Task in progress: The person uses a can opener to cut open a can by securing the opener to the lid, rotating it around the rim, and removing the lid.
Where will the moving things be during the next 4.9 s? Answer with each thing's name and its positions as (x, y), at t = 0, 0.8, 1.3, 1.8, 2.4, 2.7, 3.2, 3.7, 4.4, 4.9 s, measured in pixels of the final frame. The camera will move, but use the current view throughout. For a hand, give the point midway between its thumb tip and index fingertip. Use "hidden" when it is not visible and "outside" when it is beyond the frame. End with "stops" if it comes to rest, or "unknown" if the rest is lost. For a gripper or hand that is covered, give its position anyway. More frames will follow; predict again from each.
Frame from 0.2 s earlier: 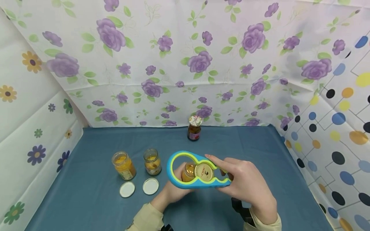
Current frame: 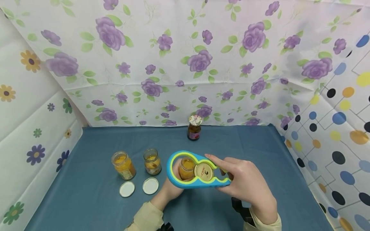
blue and green jar opener: (198, 171) (198, 169) (199, 169) (199, 168) (200, 168) (198, 169) (196, 171) (196, 173) (194, 178) (194, 180)
small glass jar of orange fruit: (186, 169) (178, 160) stops
gold jar lid: (204, 171) (204, 170) (204, 170) (205, 170) (205, 168) (204, 171) (203, 172) (202, 174) (200, 178) (200, 178)
left hand: (192, 167) (182, 158) (181, 157) (180, 157) (173, 151) (167, 152) (165, 156) (188, 160) (194, 170) (195, 173)
right hand: (209, 168) (208, 168) (210, 168) (210, 167) (210, 167) (209, 168) (208, 169) (208, 169) (205, 172) (203, 173)

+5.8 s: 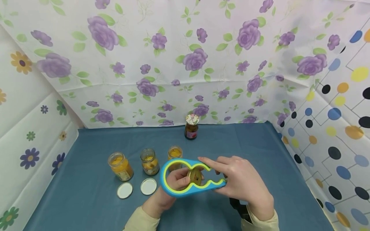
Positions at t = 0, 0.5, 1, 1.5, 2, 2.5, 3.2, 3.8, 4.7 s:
blue and green jar opener: (192, 178) (199, 171) (202, 168) stops
gold jar lid: (195, 176) (187, 173) (190, 179) (188, 187) (185, 191) (184, 190) stops
left hand: (195, 171) (188, 171) (192, 179) (191, 187) (185, 192) (184, 189) (181, 189) stops
right hand: (203, 171) (211, 167) stops

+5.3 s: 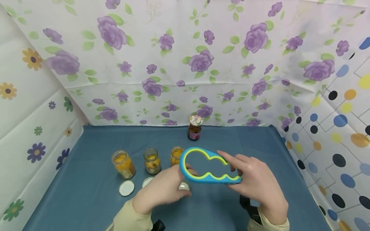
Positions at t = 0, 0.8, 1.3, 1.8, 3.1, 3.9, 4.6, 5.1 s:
blue and green jar opener: (209, 167) (225, 159) (234, 158) (235, 161) (236, 160) (237, 158) (233, 161) (211, 166)
dark jar with pink label: (195, 131) (196, 132) (196, 131) (196, 132) (200, 131) (204, 144) (192, 166) (197, 171)
white patterned jar lid: (196, 120) (196, 121) (199, 121) (198, 121) (204, 117) (204, 127) (193, 156) (202, 166)
left hand: (192, 183) (193, 122) (197, 121) (196, 123) (201, 123) (203, 127) (193, 154) (199, 158)
right hand: (220, 167) (232, 161) (241, 160) (242, 163) (244, 163) (244, 160) (242, 162) (222, 164)

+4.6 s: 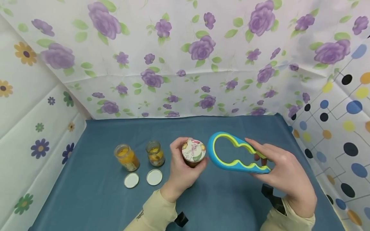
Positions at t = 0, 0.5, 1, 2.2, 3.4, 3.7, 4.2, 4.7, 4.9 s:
blue and green jar opener: (237, 154) (213, 159) (205, 165) (198, 176) (197, 188) (197, 190) (206, 188) (224, 171) (233, 163)
dark jar with pink label: (193, 161) (199, 165) (199, 168) (197, 176) hidden hidden (203, 188) (207, 171) (206, 165)
white patterned jar lid: (194, 150) (203, 161) (206, 165) (204, 174) (204, 185) (205, 186) (213, 184) (230, 170) (239, 164)
left hand: (194, 148) (201, 152) (197, 155) (209, 166) (207, 192) (205, 194) (211, 189) (214, 176) (213, 166)
right hand: (246, 155) (225, 158) (217, 162) (207, 170) (205, 179) (205, 181) (213, 179) (230, 166) (241, 162)

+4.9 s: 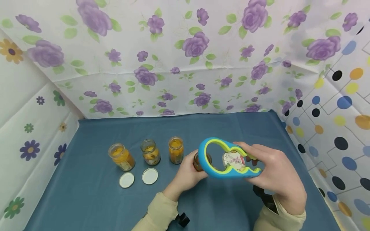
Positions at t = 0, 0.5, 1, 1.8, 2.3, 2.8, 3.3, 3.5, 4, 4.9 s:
blue and green jar opener: (228, 160) (238, 154) (240, 154) (237, 153) (236, 154) (233, 154) (226, 154) (220, 155) (203, 165) (201, 169)
dark jar with pink label: (201, 162) (204, 150) (205, 147) (205, 146) (205, 148) (205, 151) (204, 148) stops
white patterned jar lid: (234, 161) (243, 156) (244, 157) (241, 156) (240, 156) (238, 156) (231, 156) (226, 158) (209, 166) (208, 168)
left hand: (209, 164) (212, 147) (211, 143) (211, 143) (211, 144) (203, 148) (201, 152) (200, 152) (199, 157) (202, 162)
right hand: (235, 159) (244, 155) (245, 156) (244, 154) (243, 155) (240, 154) (234, 154) (227, 155) (212, 161) (211, 165)

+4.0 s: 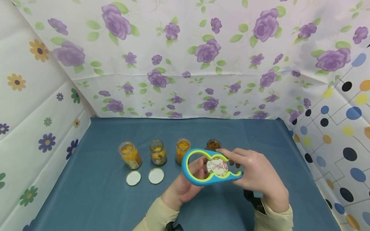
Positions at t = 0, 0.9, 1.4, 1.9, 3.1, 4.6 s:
blue and green jar opener: (211, 167) (209, 171) (209, 171) (221, 166) (236, 159) hidden
white patterned jar lid: (217, 167) (216, 170) (215, 171) (215, 166) (217, 180) (214, 179)
left hand: (208, 158) (210, 163) (211, 163) (214, 164) (217, 180) unknown
right hand: (219, 164) (218, 167) (220, 166) (232, 162) (246, 158) unknown

